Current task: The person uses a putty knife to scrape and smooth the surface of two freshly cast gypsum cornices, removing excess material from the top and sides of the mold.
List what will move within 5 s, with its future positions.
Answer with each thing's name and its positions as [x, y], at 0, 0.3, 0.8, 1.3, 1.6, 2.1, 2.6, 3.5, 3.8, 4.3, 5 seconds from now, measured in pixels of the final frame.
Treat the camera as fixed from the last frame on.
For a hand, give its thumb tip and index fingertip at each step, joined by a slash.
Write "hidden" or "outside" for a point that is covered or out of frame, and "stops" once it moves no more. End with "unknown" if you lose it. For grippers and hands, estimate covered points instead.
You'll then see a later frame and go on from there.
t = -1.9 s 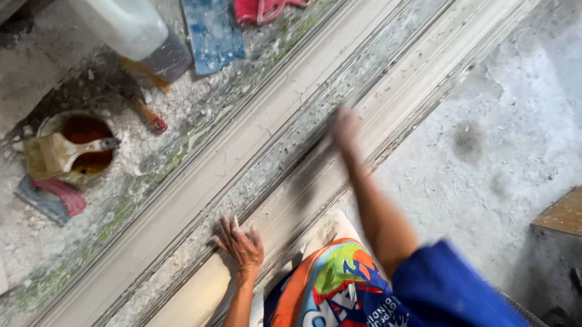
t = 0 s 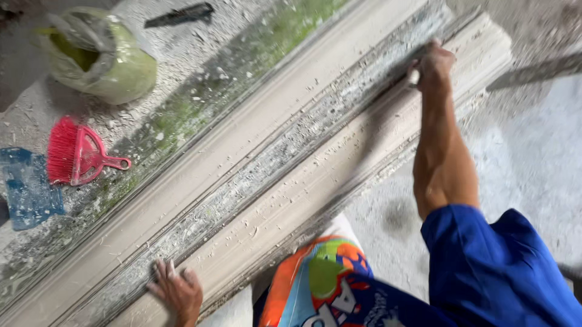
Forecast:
putty knife with pale handle: [420, 65] [316, 157] [373, 98] outside [425, 133] [362, 194] [482, 86] [438, 123] [413, 146] outside [432, 151]
left hand: [187, 276]/[168, 266] [254, 213]/[233, 204] [261, 212]/[239, 201] [264, 211]/[242, 201] [265, 209]/[239, 202] [306, 255]/[288, 260] [359, 299]/[346, 305] [387, 239]/[373, 248] [388, 238]/[374, 244] [391, 251]/[375, 256] [326, 169]/[310, 160]
right hand: [403, 55]/[419, 54] [324, 144]/[328, 140] [386, 78]/[384, 86] [500, 10]/[486, 3] [442, 143]/[428, 138] [376, 200]/[373, 198] [513, 90]/[489, 81] [439, 143]/[443, 147] [426, 146]/[431, 150] outside [436, 136]/[429, 144]

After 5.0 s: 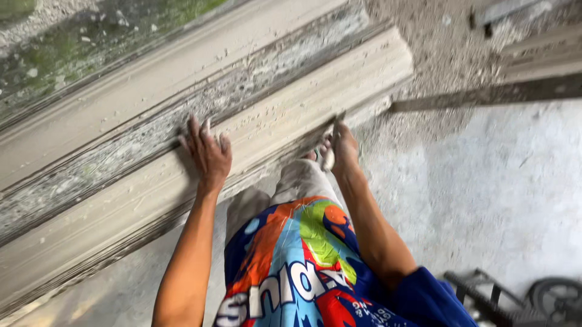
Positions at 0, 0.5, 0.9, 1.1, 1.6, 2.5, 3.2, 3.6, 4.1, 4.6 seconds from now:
putty knife with pale handle: [333, 144] [380, 105] [306, 136] [397, 90] [373, 97] [339, 130] [479, 73] [356, 120] [482, 64] [328, 132]
left hand: [223, 142]/[206, 129] [228, 148]/[212, 133] [230, 146]/[209, 128] [228, 147]/[208, 129] [227, 147]/[209, 131] [227, 143]/[206, 132] [227, 143]/[209, 133] [225, 141]/[206, 131] [223, 143]/[204, 134] [206, 167]/[187, 161]
right hand: [337, 129]/[332, 136] [388, 86]/[379, 92] [312, 137]/[315, 131] [405, 77]/[384, 91] [378, 92]/[381, 97] [350, 146]/[341, 139] [458, 83]/[464, 88] [376, 127]/[369, 126] [472, 74]/[466, 74] [342, 138]/[335, 130]

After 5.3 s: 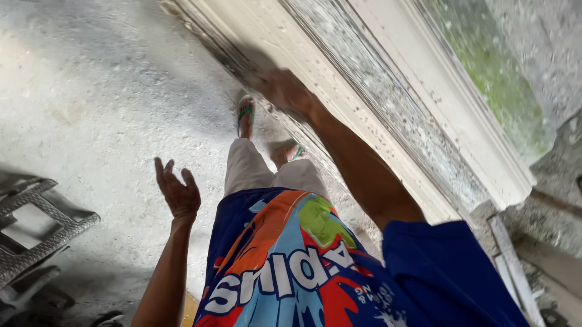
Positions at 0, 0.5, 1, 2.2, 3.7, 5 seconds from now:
putty knife with pale handle: [258, 82] [258, 84] outside [213, 19] outside outside
left hand: [185, 173]/[173, 163] [123, 147]/[111, 142] outside [9, 69]/[0, 69] [20, 15]/[18, 17] outside
right hand: [256, 101]/[269, 105] [248, 95]/[259, 92] outside [200, 10]/[211, 29] outside outside

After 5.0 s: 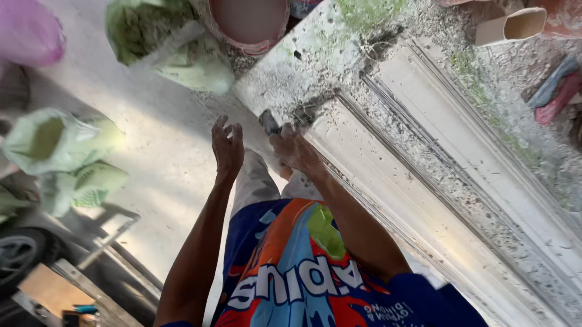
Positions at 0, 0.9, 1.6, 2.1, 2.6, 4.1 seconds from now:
putty knife with pale handle: [273, 128] outside [22, 82] [41, 45] [248, 101] [153, 76]
left hand: [237, 128]/[225, 120] outside outside outside outside [71, 5]/outside
right hand: [272, 137]/[282, 134] outside [18, 64]/[43, 76] [37, 28]/[69, 51] [255, 93]/[255, 90] [161, 68]/[166, 81]

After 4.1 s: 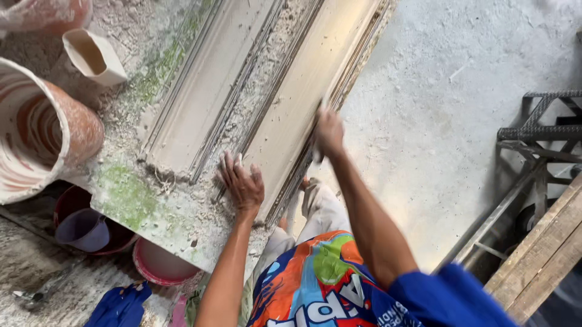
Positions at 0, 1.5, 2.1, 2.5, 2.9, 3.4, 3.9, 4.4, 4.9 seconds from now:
putty knife with pale handle: [321, 123] [390, 1] outside outside outside outside outside outside outside
left hand: [254, 170]/[239, 160] [343, 36]/[321, 19] outside outside outside outside outside outside outside
right hand: [324, 106]/[325, 116] outside outside outside outside outside outside outside outside

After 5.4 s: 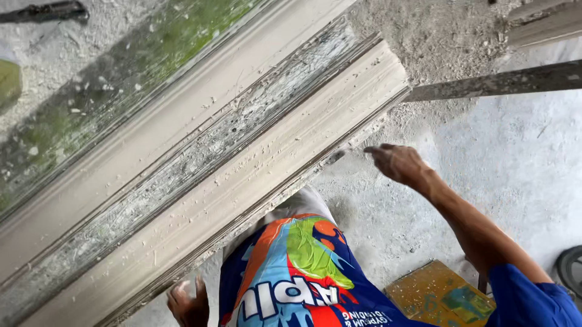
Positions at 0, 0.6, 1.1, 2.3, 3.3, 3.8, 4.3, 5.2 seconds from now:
putty knife with pale handle: [371, 152] [327, 159] [450, 89] [450, 96] [344, 66] [389, 37] [327, 78] [300, 98]
left hand: [197, 277]/[183, 283] [217, 299]/[218, 291] [279, 297]/[274, 295] [339, 273]/[327, 270] [355, 282]/[340, 293] [357, 263]/[342, 269] [344, 269]/[331, 273] [322, 273]/[311, 275]
right hand: [377, 160]/[368, 154] [342, 161]/[329, 159] [452, 101]/[439, 94] [448, 109]/[439, 99] [357, 69]/[356, 62] [397, 36]/[378, 32] [345, 78]/[343, 74] [319, 93]/[300, 107]

